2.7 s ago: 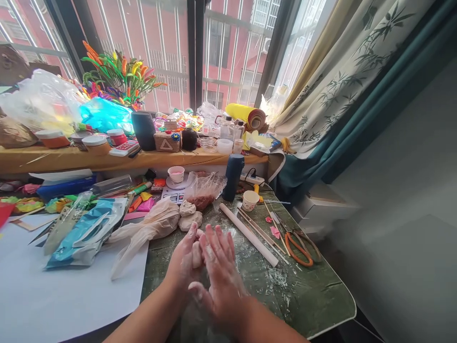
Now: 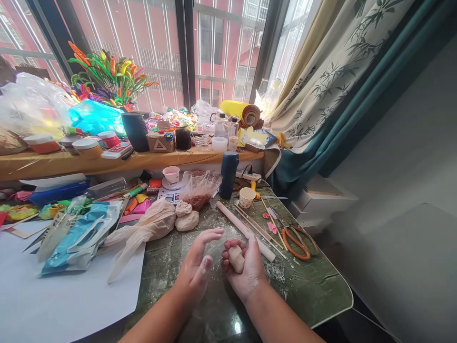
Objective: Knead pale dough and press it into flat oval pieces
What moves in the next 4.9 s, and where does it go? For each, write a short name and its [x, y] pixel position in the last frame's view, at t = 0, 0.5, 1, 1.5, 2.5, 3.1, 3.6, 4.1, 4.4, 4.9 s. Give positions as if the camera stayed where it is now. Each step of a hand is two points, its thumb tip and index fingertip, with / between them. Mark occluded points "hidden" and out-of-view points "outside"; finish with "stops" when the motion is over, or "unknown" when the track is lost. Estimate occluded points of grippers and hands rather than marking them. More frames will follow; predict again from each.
pale dough ball: [236, 258] [239, 263] [197, 243] [197, 246] [240, 249] [192, 249] [227, 255] [229, 254] [228, 254] [238, 234]
left hand: [210, 258]/[222, 239] [209, 245]/[219, 241] [199, 228]/[205, 234] [191, 226]/[199, 252] [218, 255]/[225, 244] [185, 225]/[200, 231] [221, 245]/[218, 230] [232, 256]/[233, 245] [227, 264]/[235, 245] [197, 224]/[213, 225]
right hand: [244, 231]/[236, 243] [250, 226]/[240, 253] [212, 247]/[209, 233] [225, 239]/[218, 240] [248, 217]/[240, 240] [218, 249]/[215, 235] [229, 234]/[226, 242] [232, 230]/[229, 244] [232, 229]/[233, 250] [248, 234]/[235, 219]

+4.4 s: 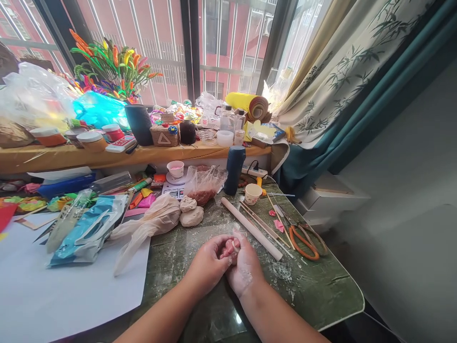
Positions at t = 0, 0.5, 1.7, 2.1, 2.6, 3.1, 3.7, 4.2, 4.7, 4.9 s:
pale dough ball: [233, 252] [245, 232] [202, 248] [201, 247] [198, 265] [194, 289] [225, 243] [224, 237] [232, 257] [245, 245]
left hand: [233, 262]/[241, 243] [201, 220]/[218, 221] [184, 221]/[207, 216] [185, 221]/[206, 217] [191, 223]/[212, 220] [183, 223]/[210, 217] [189, 222]/[211, 217] [196, 231]/[212, 221] [192, 227]/[196, 218] [196, 225]/[201, 221]
right hand: [237, 226]/[239, 247] [256, 233]/[242, 216] [245, 204]/[252, 202] [238, 195]/[241, 201] [201, 287]/[190, 256] [195, 297]/[185, 269] [219, 241]/[215, 226] [231, 229]/[209, 227] [234, 226]/[230, 243] [245, 213]/[246, 237]

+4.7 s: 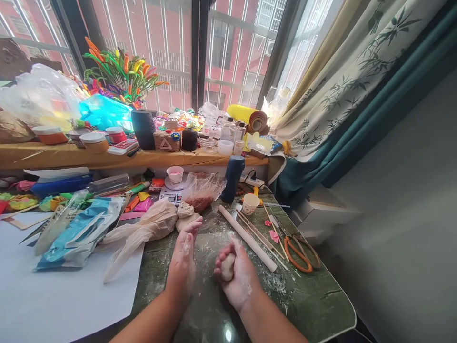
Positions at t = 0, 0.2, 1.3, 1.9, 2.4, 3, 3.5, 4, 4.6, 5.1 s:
pale dough ball: [228, 267] [242, 255] [196, 250] [237, 243] [245, 249] [240, 256] [190, 252] [201, 244] [240, 260] [200, 246]
left hand: [190, 234]/[194, 225] [194, 232]/[199, 229] [193, 223]/[200, 253] [226, 263]/[235, 243] [232, 272]/[250, 257] [210, 239]/[213, 232] [182, 222]/[192, 243] [206, 237]/[211, 242] [202, 230]/[208, 229] [199, 227]/[206, 234]
right hand: [232, 235]/[227, 253] [243, 222]/[243, 246] [231, 235]/[226, 234] [240, 227]/[235, 230] [253, 223]/[246, 242] [243, 227]/[242, 249] [232, 242]/[227, 231] [226, 235]/[215, 237] [240, 228]/[241, 253] [216, 260]/[219, 231]

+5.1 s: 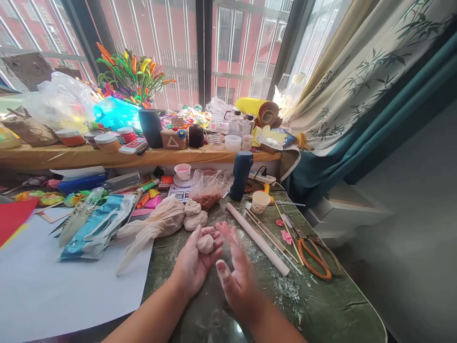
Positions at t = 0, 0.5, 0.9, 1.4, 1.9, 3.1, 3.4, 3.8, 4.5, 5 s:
pale dough ball: [206, 244] [202, 244] [239, 245] [247, 261] [199, 257] [249, 258] [207, 244] [198, 249] [251, 250] [247, 252]
left hand: [204, 225]/[211, 232] [205, 223]/[209, 226] [240, 275]/[242, 237] [191, 220]/[206, 220] [194, 222]/[203, 246] [200, 225]/[208, 224] [203, 224]/[214, 231] [197, 218]/[201, 242] [220, 250]/[227, 227] [197, 223]/[211, 222]
right hand: [220, 260]/[224, 230] [239, 232]/[233, 228] [245, 227]/[237, 235] [247, 229]/[250, 258] [234, 246]/[232, 231] [252, 226]/[251, 251] [219, 263]/[219, 234] [231, 243]/[226, 233] [255, 223]/[252, 240] [259, 228]/[244, 244]

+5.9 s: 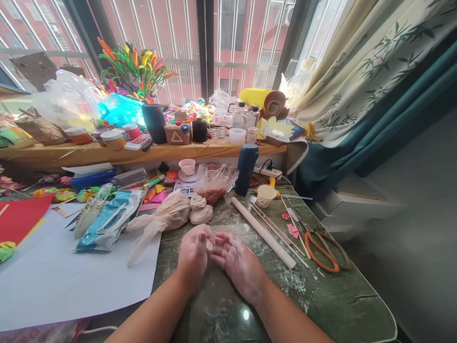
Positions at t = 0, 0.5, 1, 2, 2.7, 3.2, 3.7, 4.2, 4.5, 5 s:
pale dough ball: [209, 245] [258, 244] [246, 245] [247, 246] [245, 244] [247, 249] [248, 257] [236, 221] [204, 246] [236, 241]
left hand: [207, 231]/[216, 245] [207, 233]/[223, 214] [213, 225]/[226, 224] [255, 288]/[257, 246] [237, 252]/[245, 242] [240, 261]/[252, 255] [218, 233]/[223, 229] [209, 221]/[219, 219] [195, 214]/[208, 235] [242, 267]/[241, 234]
right hand: [229, 235]/[219, 237] [262, 218]/[256, 235] [254, 224]/[242, 237] [248, 222]/[235, 228] [255, 220]/[234, 224] [256, 216]/[239, 231] [246, 226]/[243, 244] [240, 243]/[242, 221] [246, 231]/[239, 225] [251, 221]/[234, 225]

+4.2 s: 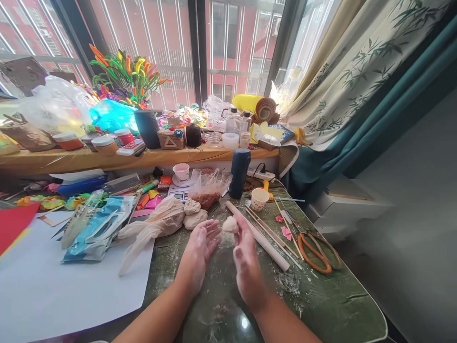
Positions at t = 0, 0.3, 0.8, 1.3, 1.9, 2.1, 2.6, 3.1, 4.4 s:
pale dough ball: [230, 225] [198, 252] [231, 245] [252, 256] [205, 246] stops
left hand: [204, 226]/[214, 223] [189, 219]/[202, 240] [237, 270]/[235, 237] [212, 239]/[218, 233] [199, 229]/[211, 229] [195, 226]/[209, 228] [194, 229]/[209, 226] [192, 227]/[208, 227] [196, 228]/[207, 227]
right hand: [234, 246]/[236, 225] [240, 235]/[234, 229] [245, 225]/[228, 229] [257, 223]/[253, 252] [208, 271]/[211, 232] [248, 196]/[249, 196] [247, 203]/[258, 207] [240, 201]/[241, 206] [250, 205]/[257, 206]

